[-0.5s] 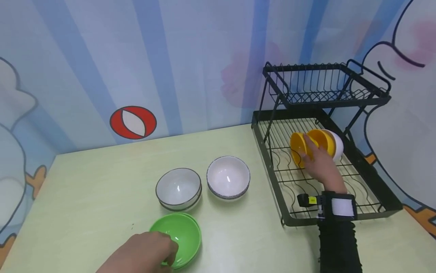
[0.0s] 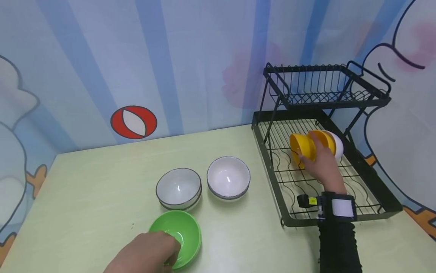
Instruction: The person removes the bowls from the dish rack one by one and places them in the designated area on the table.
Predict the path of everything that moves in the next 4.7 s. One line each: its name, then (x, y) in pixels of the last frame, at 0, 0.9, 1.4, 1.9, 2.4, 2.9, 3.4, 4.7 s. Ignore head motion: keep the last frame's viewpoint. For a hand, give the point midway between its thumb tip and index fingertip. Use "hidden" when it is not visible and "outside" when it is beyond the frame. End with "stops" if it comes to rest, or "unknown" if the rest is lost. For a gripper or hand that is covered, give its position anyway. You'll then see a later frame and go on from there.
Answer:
left hand: (168, 258) (183, 251) (190, 245) (191, 244) (194, 242) stops
right hand: (297, 143) (297, 143) (298, 142) (298, 140) (298, 138) (299, 134) (309, 136) (303, 139)

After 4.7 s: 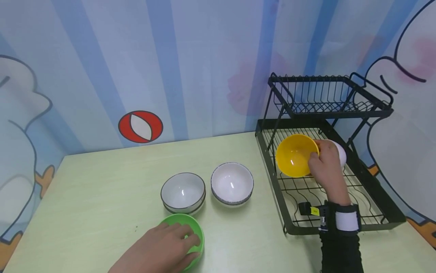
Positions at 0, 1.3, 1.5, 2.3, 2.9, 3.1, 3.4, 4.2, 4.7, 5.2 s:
yellow bowl: (297, 156) (290, 159) (289, 158) (283, 158) (279, 158) (277, 159) (274, 161) (255, 173) (241, 191) (238, 197)
left hand: (197, 244) (198, 244) (197, 244) (198, 245) (198, 244) (197, 243) (198, 239) (207, 228) (213, 232) (218, 235)
right hand: (306, 146) (300, 144) (299, 144) (291, 144) (286, 146) (284, 147) (280, 149) (259, 159) (243, 172) (238, 177)

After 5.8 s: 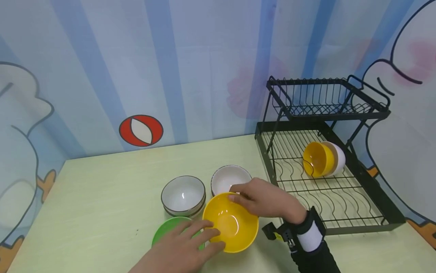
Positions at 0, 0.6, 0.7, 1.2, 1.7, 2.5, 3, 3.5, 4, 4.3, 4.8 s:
yellow bowl: (230, 222) (228, 231) (228, 233) (230, 242) (231, 252) stops
left hand: (222, 256) (218, 264) (218, 266) (220, 271) outside outside (222, 270) (225, 268) stops
right hand: (228, 196) (225, 206) (226, 208) (229, 207) (241, 196) (256, 185) (256, 182) (261, 177) (273, 167) (282, 163) (291, 157)

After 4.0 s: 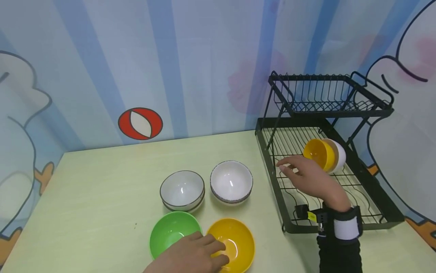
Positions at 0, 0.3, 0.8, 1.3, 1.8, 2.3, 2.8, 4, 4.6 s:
left hand: (223, 262) (223, 262) (224, 263) (224, 263) (233, 265) (241, 259) stops
right hand: (273, 164) (281, 160) (291, 155) (303, 150) (310, 148) (313, 149) (314, 149) (314, 152) (312, 153)

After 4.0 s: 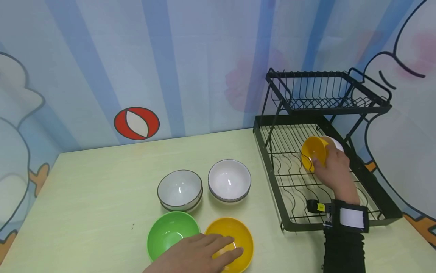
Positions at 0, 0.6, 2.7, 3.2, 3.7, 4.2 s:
left hand: (239, 260) (237, 260) (231, 262) stops

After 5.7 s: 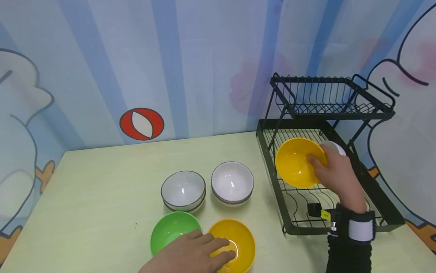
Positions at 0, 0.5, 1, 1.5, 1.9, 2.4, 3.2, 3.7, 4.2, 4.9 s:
yellow bowl: (300, 162) (292, 166) (271, 186) (249, 197) (247, 203) (241, 213) (234, 237) (234, 243) stops
left hand: (231, 262) (231, 262) (221, 260) (230, 255) (232, 251) (231, 248) (228, 261) (227, 266) (224, 266) (231, 255)
right hand: (303, 152) (291, 153) (267, 164) (250, 176) (248, 182) (242, 192) (239, 191) (259, 174) (269, 170) (283, 158)

